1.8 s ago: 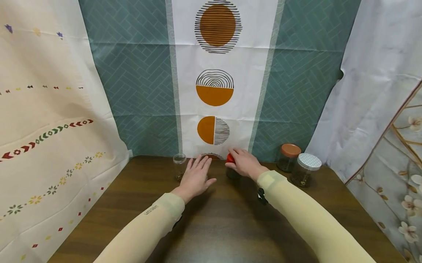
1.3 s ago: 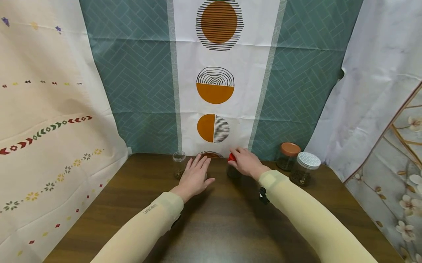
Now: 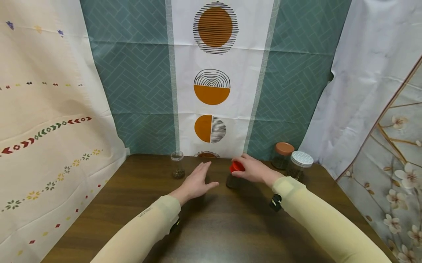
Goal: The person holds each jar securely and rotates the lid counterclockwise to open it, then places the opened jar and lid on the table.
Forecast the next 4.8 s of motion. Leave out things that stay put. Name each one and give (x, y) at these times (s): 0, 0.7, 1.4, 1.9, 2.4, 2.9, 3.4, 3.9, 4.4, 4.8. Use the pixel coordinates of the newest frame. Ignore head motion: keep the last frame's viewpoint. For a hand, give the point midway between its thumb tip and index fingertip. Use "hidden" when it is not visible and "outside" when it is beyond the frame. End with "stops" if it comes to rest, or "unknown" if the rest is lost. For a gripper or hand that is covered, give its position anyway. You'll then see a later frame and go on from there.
clear jar with dark contents: (233, 180) (224, 185) (221, 190) stops
red jar lid: (237, 167) (234, 176) (233, 185) (232, 188) stops
left hand: (212, 173) (218, 179) (222, 191) (221, 196) stops
right hand: (231, 168) (229, 178) (228, 188) (228, 191) (228, 190) (226, 187) stops

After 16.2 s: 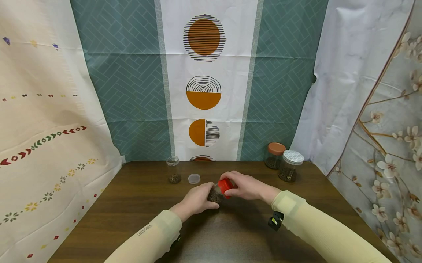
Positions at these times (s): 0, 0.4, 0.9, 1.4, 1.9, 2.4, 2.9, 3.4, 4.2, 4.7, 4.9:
clear jar with dark contents: (215, 193) (215, 193) (215, 193) (215, 193) (215, 193) (216, 193) (216, 192) (216, 191) (204, 191) (189, 190) (183, 190)
left hand: (215, 199) (215, 199) (215, 199) (215, 199) (215, 199) (215, 199) (215, 199) (213, 199) (201, 197) (186, 194) (180, 194)

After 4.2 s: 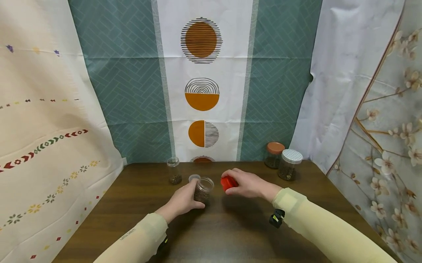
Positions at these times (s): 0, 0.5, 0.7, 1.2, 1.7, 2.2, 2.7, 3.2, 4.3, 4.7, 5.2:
clear jar with dark contents: (204, 191) (188, 191) (183, 191) (178, 190) (173, 187) (172, 187) (172, 187) (172, 186) (174, 188) (177, 186) (177, 186)
red jar lid: (228, 183) (222, 185) (219, 185) (207, 185) (198, 187) (193, 192) (192, 192) (192, 193) (192, 193) (194, 193) (198, 191)
left hand: (201, 197) (186, 194) (180, 194) (176, 192) (172, 191) (170, 190) (170, 191) (171, 190) (171, 191) (169, 181) (181, 176)
right hand: (222, 186) (216, 186) (213, 187) (202, 187) (194, 188) (188, 192) (187, 195) (188, 195) (187, 194) (191, 187) (212, 181)

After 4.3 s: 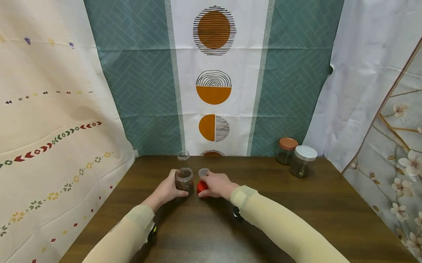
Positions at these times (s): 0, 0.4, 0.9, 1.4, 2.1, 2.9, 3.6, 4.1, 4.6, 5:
left hand: (182, 184) (180, 174) (192, 171) (211, 173) (230, 171) (244, 168) (255, 167) (259, 166) (261, 165) (262, 163)
right hand: (197, 188) (201, 182) (222, 177) (246, 174) (267, 170) (289, 164) (300, 160) (298, 155) (297, 152) (296, 151)

